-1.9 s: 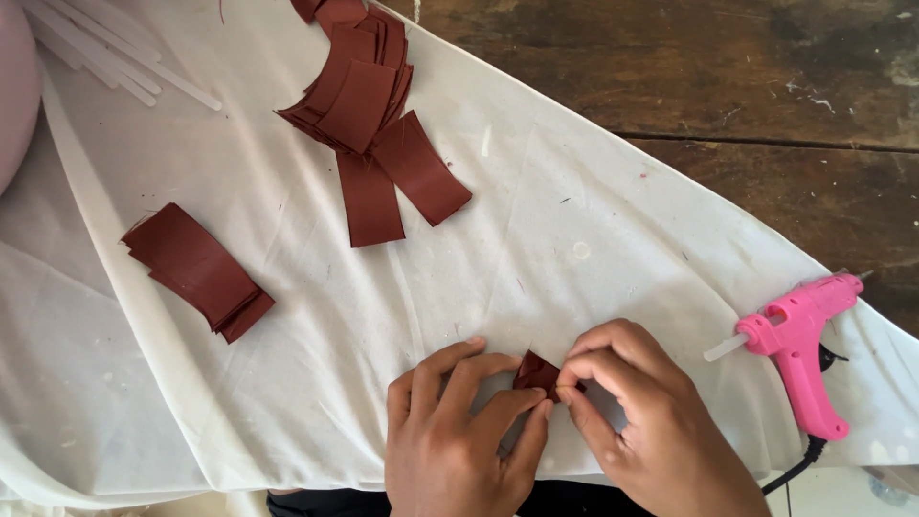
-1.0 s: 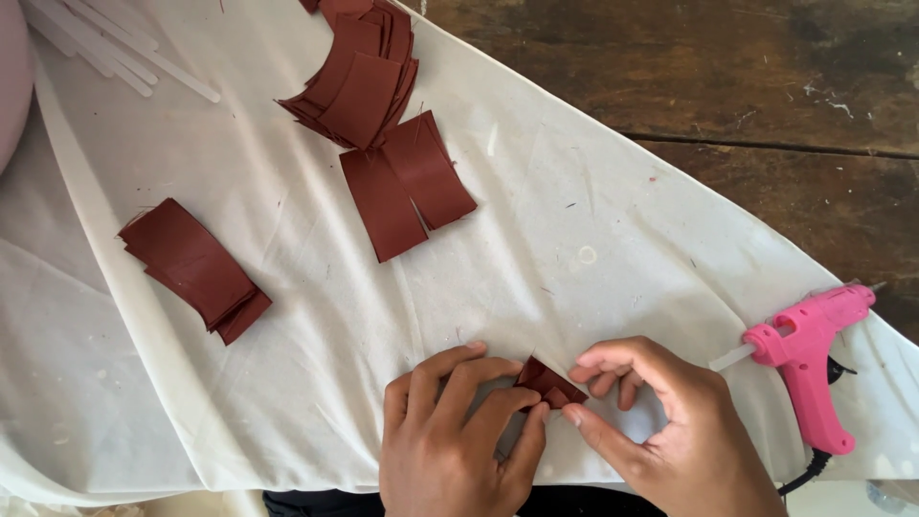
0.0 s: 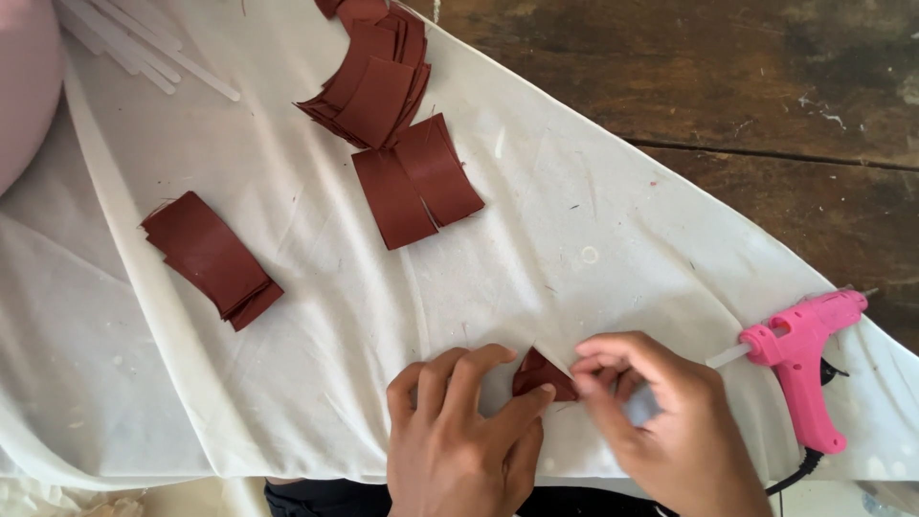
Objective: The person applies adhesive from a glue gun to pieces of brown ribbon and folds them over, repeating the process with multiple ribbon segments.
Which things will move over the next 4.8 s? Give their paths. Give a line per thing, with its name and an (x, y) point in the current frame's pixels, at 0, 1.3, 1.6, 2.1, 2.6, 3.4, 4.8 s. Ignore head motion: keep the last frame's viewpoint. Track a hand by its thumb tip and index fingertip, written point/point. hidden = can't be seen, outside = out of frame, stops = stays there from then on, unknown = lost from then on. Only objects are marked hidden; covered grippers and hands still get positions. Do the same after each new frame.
pink hot glue gun: (801, 346) (671, 483) (660, 484) (668, 483) (833, 399) (775, 370) (775, 370)
brown ribbon piece: (541, 376) (544, 411) (547, 408) (555, 409) (555, 411) (543, 411) (536, 397)
left hand: (529, 403)/(547, 393) (524, 420)/(542, 400) (530, 415)/(540, 396) (525, 409)/(543, 398) (528, 417)/(539, 410) (521, 419)/(528, 414) (527, 410)/(520, 388)
right hand: (585, 382)/(579, 366) (646, 499)/(649, 503) (640, 499)/(669, 516) (644, 489)/(699, 515) (777, 412)/(811, 418) (558, 447)/(561, 458) (567, 458)/(551, 433)

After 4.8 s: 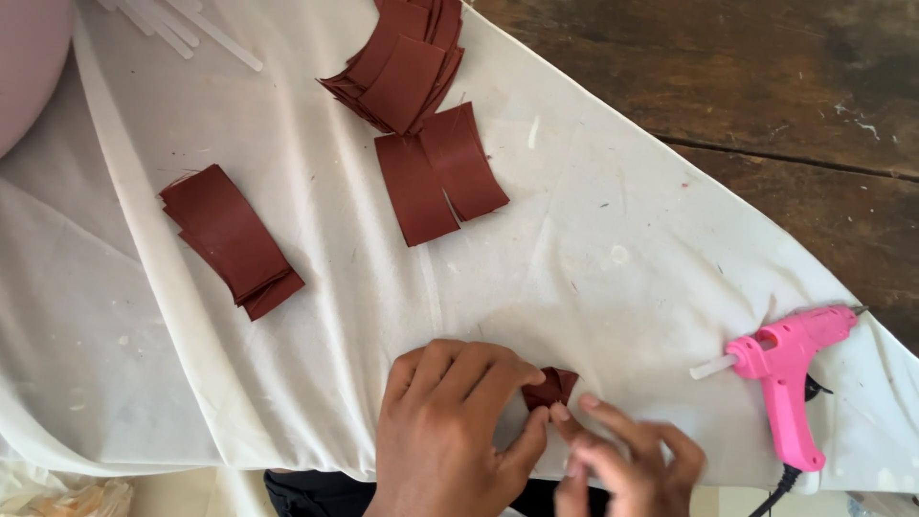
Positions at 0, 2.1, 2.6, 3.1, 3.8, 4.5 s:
pink hot glue gun: (785, 362) (785, 362) (785, 362) (785, 362) outside outside
brown ribbon piece: (550, 388) (311, 375) hidden hidden hidden hidden
brown ribbon piece: (228, 233) (228, 233) (228, 233) (261, 252) (601, 434) (609, 421)
left hand: (543, 400)/(537, 378) (285, 383)/(269, 377) (164, 271)/(139, 235) (291, 337)/(180, 395) (605, 469)/(607, 460) (610, 450)/(616, 445)

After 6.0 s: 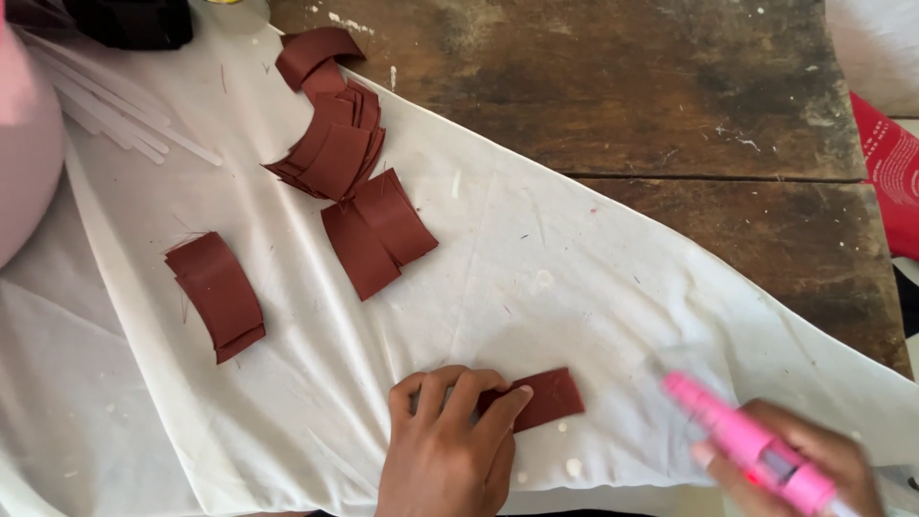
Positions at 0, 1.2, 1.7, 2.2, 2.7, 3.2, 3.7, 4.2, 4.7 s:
pink hot glue gun: (747, 442) (718, 352) (718, 352) (718, 352) (718, 352) (718, 352) (717, 337) (898, 448) (865, 456)
brown ribbon piece: (534, 399) (508, 405) (505, 412) (517, 412) (513, 408) (524, 409) (533, 409) (574, 392) (588, 417)
left hand: (494, 419)/(523, 396) (522, 409)/(515, 396) (525, 406)/(513, 397) (521, 404)/(525, 392) (522, 404)/(520, 390) (517, 401)/(515, 373) (538, 408)/(494, 405) (566, 406)/(557, 365) (567, 451)/(654, 348)
right hand: (704, 454)/(700, 443) (544, 415)/(545, 422) (557, 439)/(529, 395) (535, 452)/(529, 400) (525, 483)/(540, 410) (587, 469)/(601, 442) (723, 392)/(743, 333) (843, 486)/(844, 443) (813, 483)/(814, 445)

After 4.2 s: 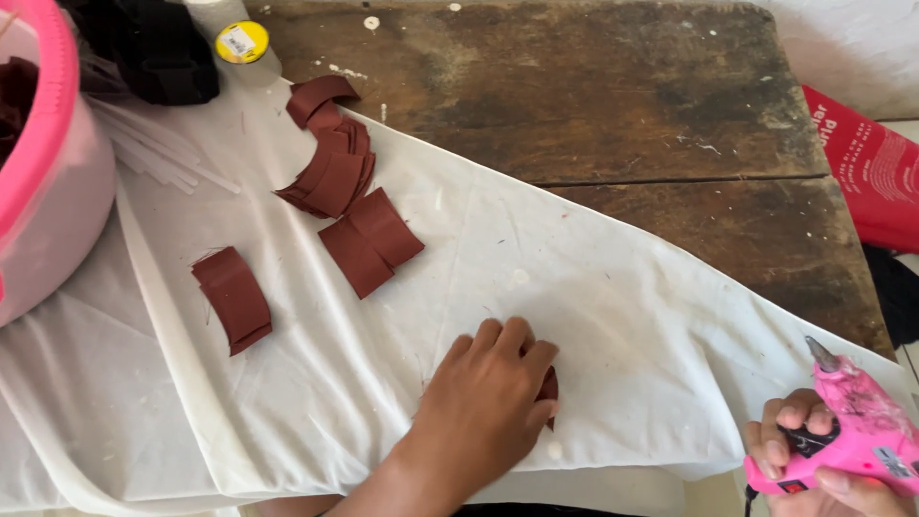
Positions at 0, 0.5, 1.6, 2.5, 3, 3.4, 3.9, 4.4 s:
pink hot glue gun: (856, 428) (830, 439) (788, 435) (627, 485) (632, 490) (627, 477) (634, 491) (731, 459)
brown ribbon piece: (549, 388) (539, 394) (532, 364) (520, 413) (524, 408) stops
left hand: (549, 406)/(537, 366) (534, 434)/(608, 338) (516, 402)/(499, 392) (503, 422)/(505, 402) (510, 411)/(501, 390) (511, 410)/(500, 391) (511, 408)/(502, 387) (503, 405)/(508, 386)
right hand: (822, 476)/(818, 432) (796, 476)/(792, 437) (769, 461)/(726, 429) (601, 500)/outside (603, 501)/(629, 499) (596, 500)/(629, 515) (601, 504)/outside (673, 443)/(702, 475)

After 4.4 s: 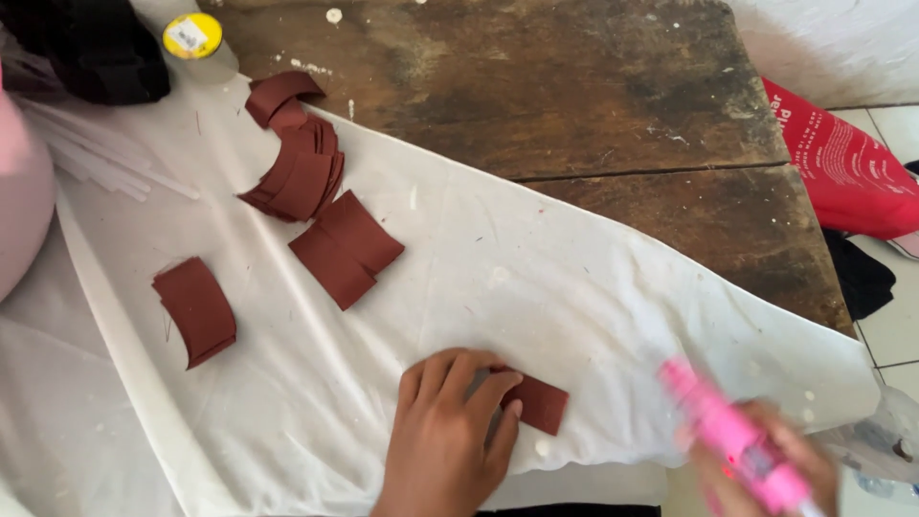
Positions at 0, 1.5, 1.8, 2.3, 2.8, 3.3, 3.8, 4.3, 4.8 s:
pink hot glue gun: (732, 435) (658, 326) (658, 326) (658, 326) (670, 321) (761, 333) (728, 350) (727, 351) (759, 371)
brown ribbon piece: (533, 401) (498, 380) (498, 380) (494, 375) (501, 371) (503, 362) (500, 353) (504, 345) (511, 372)
left hand: (509, 399)/(513, 379) (506, 396)/(495, 374) (503, 396)/(492, 375) (498, 388)/(479, 369) (473, 383)/(491, 342) (470, 374)/(490, 382) (457, 350)/(490, 364) (475, 346)/(493, 359) (468, 400)/(497, 395)
right hand: (674, 424)/(703, 452) (525, 385)/(523, 388) (528, 384)/(530, 382) (526, 422)/(518, 373) (667, 364)/(714, 318) (788, 381)/(750, 321) (741, 384)/(713, 355) (719, 373)/(695, 352) (714, 414)/(710, 376)

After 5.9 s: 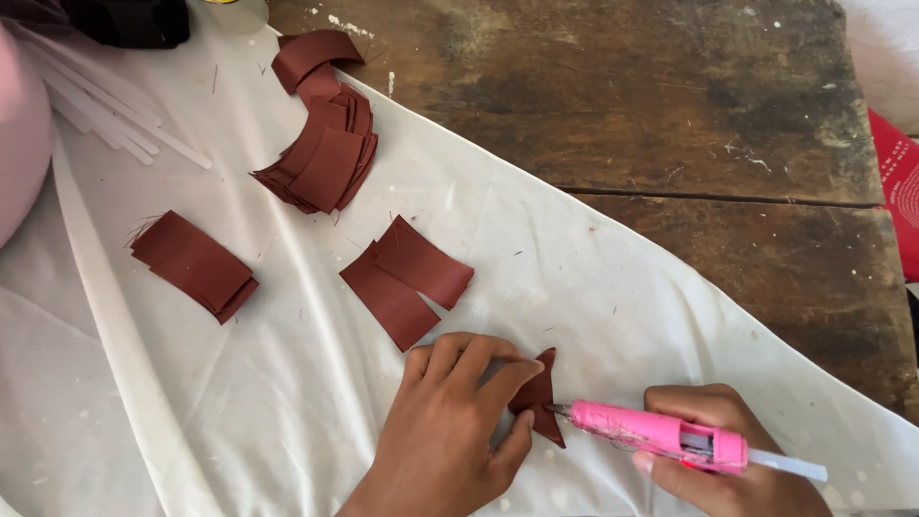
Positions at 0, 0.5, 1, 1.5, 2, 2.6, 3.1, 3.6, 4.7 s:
pink hot glue gun: (655, 435) (670, 422) (651, 427) (780, 430) (733, 353) stops
left hand: (528, 413)/(535, 369) (525, 410)/(534, 364) (524, 412)/(533, 367) (528, 420)/(533, 368) (524, 421)/(523, 348) (524, 423)/(518, 344) (533, 416)/(516, 335) (530, 415)/(514, 335) (526, 397)/(539, 372)
right hand: (626, 456)/(693, 455) (659, 455)/(662, 397) (618, 443)/(675, 455) (721, 435)/(716, 371) (579, 464)/(587, 440) (555, 414)/(559, 430) (550, 408)/(572, 402) (578, 458)/(559, 433) (558, 395)/(547, 391)

